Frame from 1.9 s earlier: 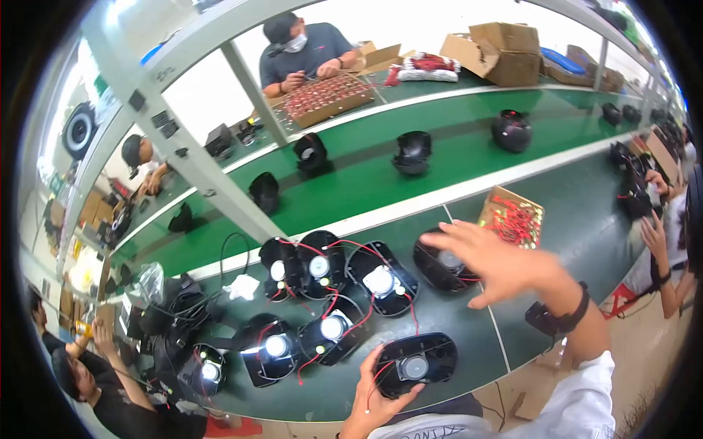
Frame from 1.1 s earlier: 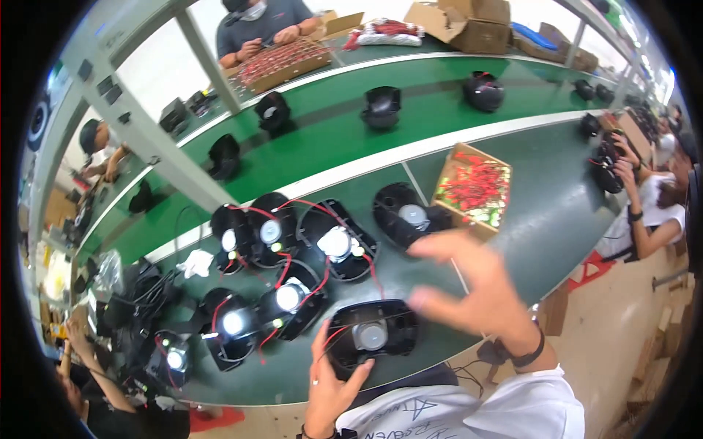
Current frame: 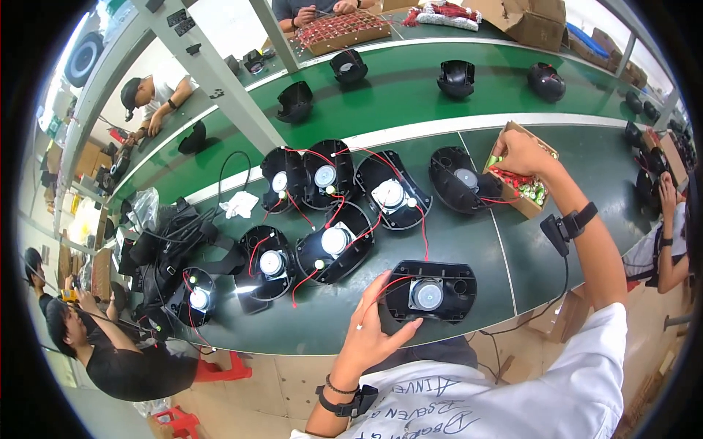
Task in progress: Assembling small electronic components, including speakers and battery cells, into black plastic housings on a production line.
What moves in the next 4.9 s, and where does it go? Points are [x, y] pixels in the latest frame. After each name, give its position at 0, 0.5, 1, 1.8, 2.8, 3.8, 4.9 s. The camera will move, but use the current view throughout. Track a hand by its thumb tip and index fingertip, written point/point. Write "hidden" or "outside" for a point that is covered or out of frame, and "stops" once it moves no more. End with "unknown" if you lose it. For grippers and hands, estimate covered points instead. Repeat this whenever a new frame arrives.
black housing half with speaker: [429, 292] [425, 295] [424, 296] [421, 294] [426, 298] [412, 297] [442, 266]
green battery cell with red lead: hidden hidden hidden [519, 136] [551, 122] [609, 118] [438, 283]
left hand: [417, 323]/[384, 272] [413, 322]/[382, 272] [411, 325]/[382, 273] [411, 323]/[381, 274] [412, 325]/[383, 275] [401, 325]/[372, 273] [444, 298]/[399, 243]
right hand: [491, 169]/[500, 156] [494, 157]/[499, 151] [499, 143]/[508, 140] [508, 143]/[514, 142] [561, 103]/[552, 96] [592, 115]/[583, 108] [443, 292]/[447, 274]

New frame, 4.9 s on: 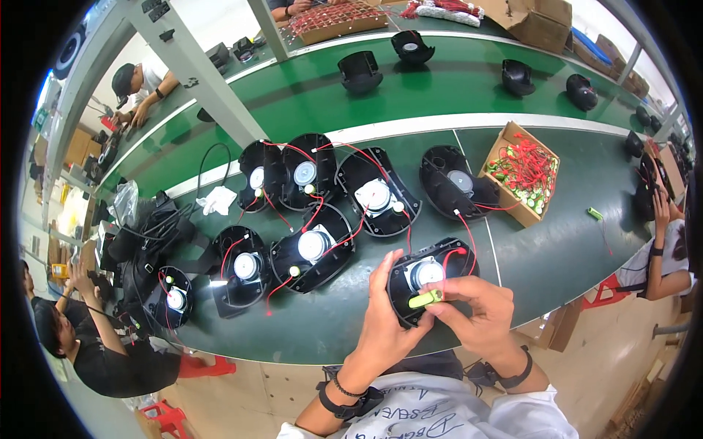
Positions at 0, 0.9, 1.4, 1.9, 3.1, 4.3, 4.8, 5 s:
black housing half with speaker: [431, 278] [406, 292] [400, 293] [396, 289] [411, 286] [425, 296] [408, 310] [388, 304]
green battery cell with red lead: [425, 299] [389, 304] [385, 300] [383, 300] [396, 288] [410, 314] [402, 346] [366, 334]
left hand: [432, 311]/[385, 252] [396, 354]/[397, 335] [358, 307]/[360, 295] [347, 307]/[347, 301] [394, 317]/[391, 312] [426, 322]/[385, 272] [426, 339]/[361, 322] [391, 340]/[323, 308]
right hand: [431, 307]/[436, 289] [420, 325]/[408, 262] [413, 323]/[413, 259] [414, 322]/[412, 260] [410, 309]/[431, 255] [463, 318]/[466, 303] [440, 328]/[446, 330] [412, 339]/[419, 338]

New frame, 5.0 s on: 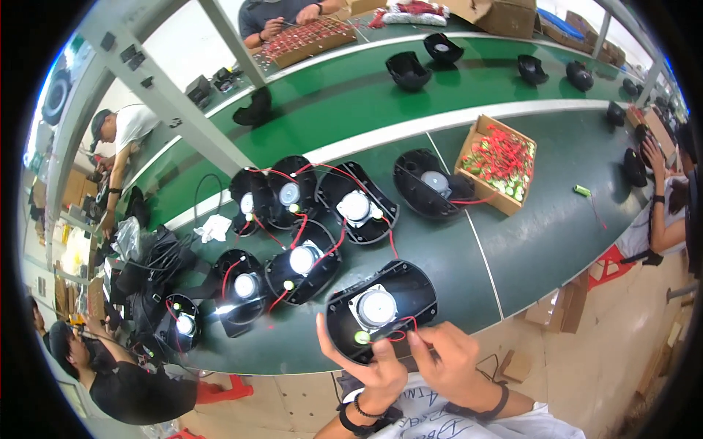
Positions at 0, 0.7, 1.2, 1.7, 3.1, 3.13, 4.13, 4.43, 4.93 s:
black housing half with speaker: [380, 307] [278, 359] [279, 354] [275, 328] hidden hidden [369, 306] [368, 290] [368, 292]
green battery cell with red lead: [362, 337] [239, 369] [245, 363] hidden hidden hidden [346, 286] [364, 262] [379, 259]
black housing half with speaker and battery: [303, 263] [303, 263] [321, 254] [462, 152] [561, 126] stops
black housing half with speaker and battery: [357, 203] [357, 203] [354, 204] [517, 130] [598, 157] stops
black housing half with speaker: [443, 48] [443, 48] [443, 48] [443, 48] [490, 57] [493, 61] [507, 105] stops
empty black housing shell: [408, 70] [408, 70] [408, 70] [408, 70] [408, 70] [408, 70] [441, 43] [444, 45] [429, 275]
left hand: [386, 340]/[321, 317] [241, 382]/[245, 350] [279, 366]/[252, 357] [298, 321]/[280, 314] [343, 226]/[335, 218] [343, 229]/[336, 221] [345, 292]/[340, 278] [365, 273]/[353, 252] [377, 271]/[371, 241]
right hand: [409, 339]/[416, 337] [366, 332]/[330, 295] [365, 246]/[359, 241] [519, 186]/[525, 173] [494, 76]/[499, 69] [496, 77]/[502, 71] [454, 75]/[446, 55] [462, 95]/[446, 51] [442, 305]/[439, 228]

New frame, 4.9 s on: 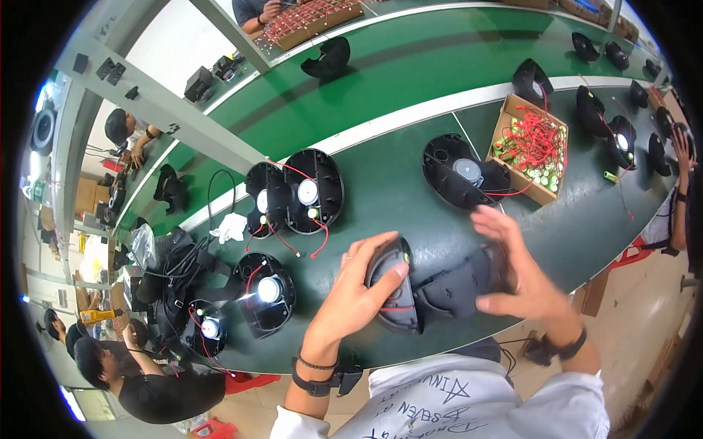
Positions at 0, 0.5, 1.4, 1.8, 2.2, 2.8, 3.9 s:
black housing half with speaker: [393, 285] [411, 270] [412, 278] [411, 294] [422, 320] [321, 297] [349, 85]
empty black housing shell: [461, 283] [452, 281] [449, 281] [449, 289] [468, 303] [368, 284] [370, 69]
black housing half with speaker: [326, 58] [326, 58] [326, 58] [326, 58] [326, 58] [326, 58] [399, 42]
left hand: [404, 272]/[395, 238] [417, 289]/[425, 245] [404, 272]/[421, 244] [398, 253]/[419, 234] [393, 317]/[407, 234] [325, 316]/[304, 216] [388, 310]/[382, 286]
right hand: [472, 308]/[469, 227] [440, 279]/[440, 249] [469, 259]/[439, 249] [468, 243]/[437, 239] [478, 219]/[434, 234] [385, 333]/[344, 177] [396, 61]/[396, 47]

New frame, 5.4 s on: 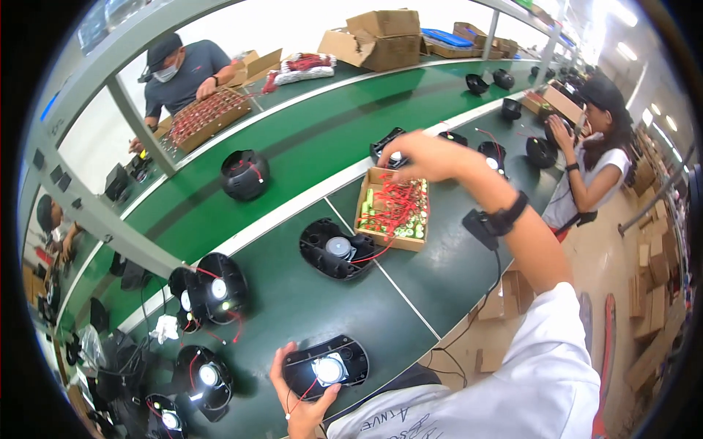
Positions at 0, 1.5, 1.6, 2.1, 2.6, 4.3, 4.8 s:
black housing half with speaker: [326, 368] [314, 372] [317, 366] [326, 365] [329, 367] [281, 306] [281, 306]
green battery cell with red lead: hidden [315, 367] [306, 384] [308, 390] [318, 391] [262, 289] [262, 289]
black housing half with speaker: [336, 248] [336, 248] [336, 248] [336, 248] [336, 248] [377, 349] [363, 346]
green battery cell with red lead: hidden hidden hidden hidden hidden [373, 116] [366, 343]
left hand: [340, 388]/[278, 349] [363, 398]/[278, 369] [350, 389]/[277, 363] [353, 383]/[295, 353] [352, 387]/[295, 359] [388, 369]/[337, 333] [385, 367]/[328, 331]
right hand: [399, 181]/[393, 166] [347, 362]/[334, 350] [339, 382]/[330, 367] [339, 391]/[331, 381] [344, 407]/[330, 388] [394, 120]/[379, 108] [382, 344]/[376, 317]

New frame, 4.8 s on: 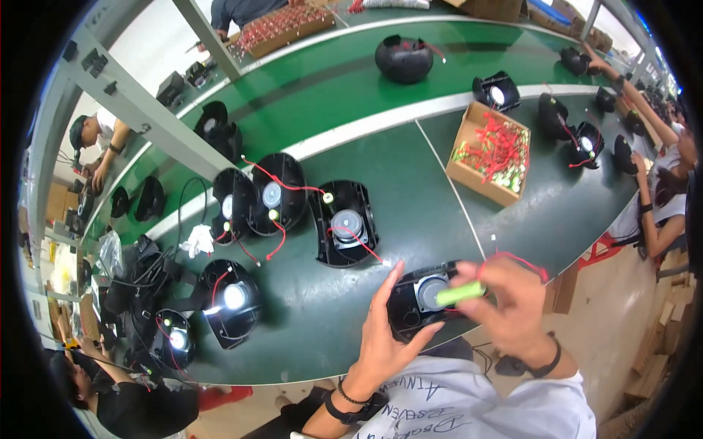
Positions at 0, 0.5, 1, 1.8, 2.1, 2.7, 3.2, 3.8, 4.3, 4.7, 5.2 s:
black housing half with speaker: [428, 296] [434, 297] [438, 289] [454, 246] [451, 210] [451, 210] [442, 210] [399, 159] [391, 153] stops
green battery cell with red lead: [459, 293] [420, 325] [418, 318] [433, 248] [432, 217] [432, 217] [431, 229] [385, 172] [366, 151] stops
black housing half with speaker: [212, 121] [212, 121] [212, 121] [212, 121] [212, 121] [235, 87] [404, 315] [392, 309] [397, 310] [396, 311] [401, 309]
left hand: [437, 325]/[390, 269] [434, 327]/[397, 275] [427, 328]/[405, 273] [431, 335]/[397, 287] [294, 138]/[288, 129] [250, 102]/[215, 99] [384, 354]/[372, 278] [397, 335]/[361, 290] [397, 339]/[346, 291] [399, 337]/[351, 289] [404, 335]/[357, 284]
right hand: [455, 298]/[460, 265] [426, 341]/[431, 329] [422, 338]/[422, 324] [491, 243]/[485, 221] [499, 211]/[498, 187] [518, 211]/[523, 170] [446, 246]/[451, 216] [407, 184]/[415, 160] [478, 152]/[476, 142] [460, 163]/[464, 158] [505, 78]/[503, 69]

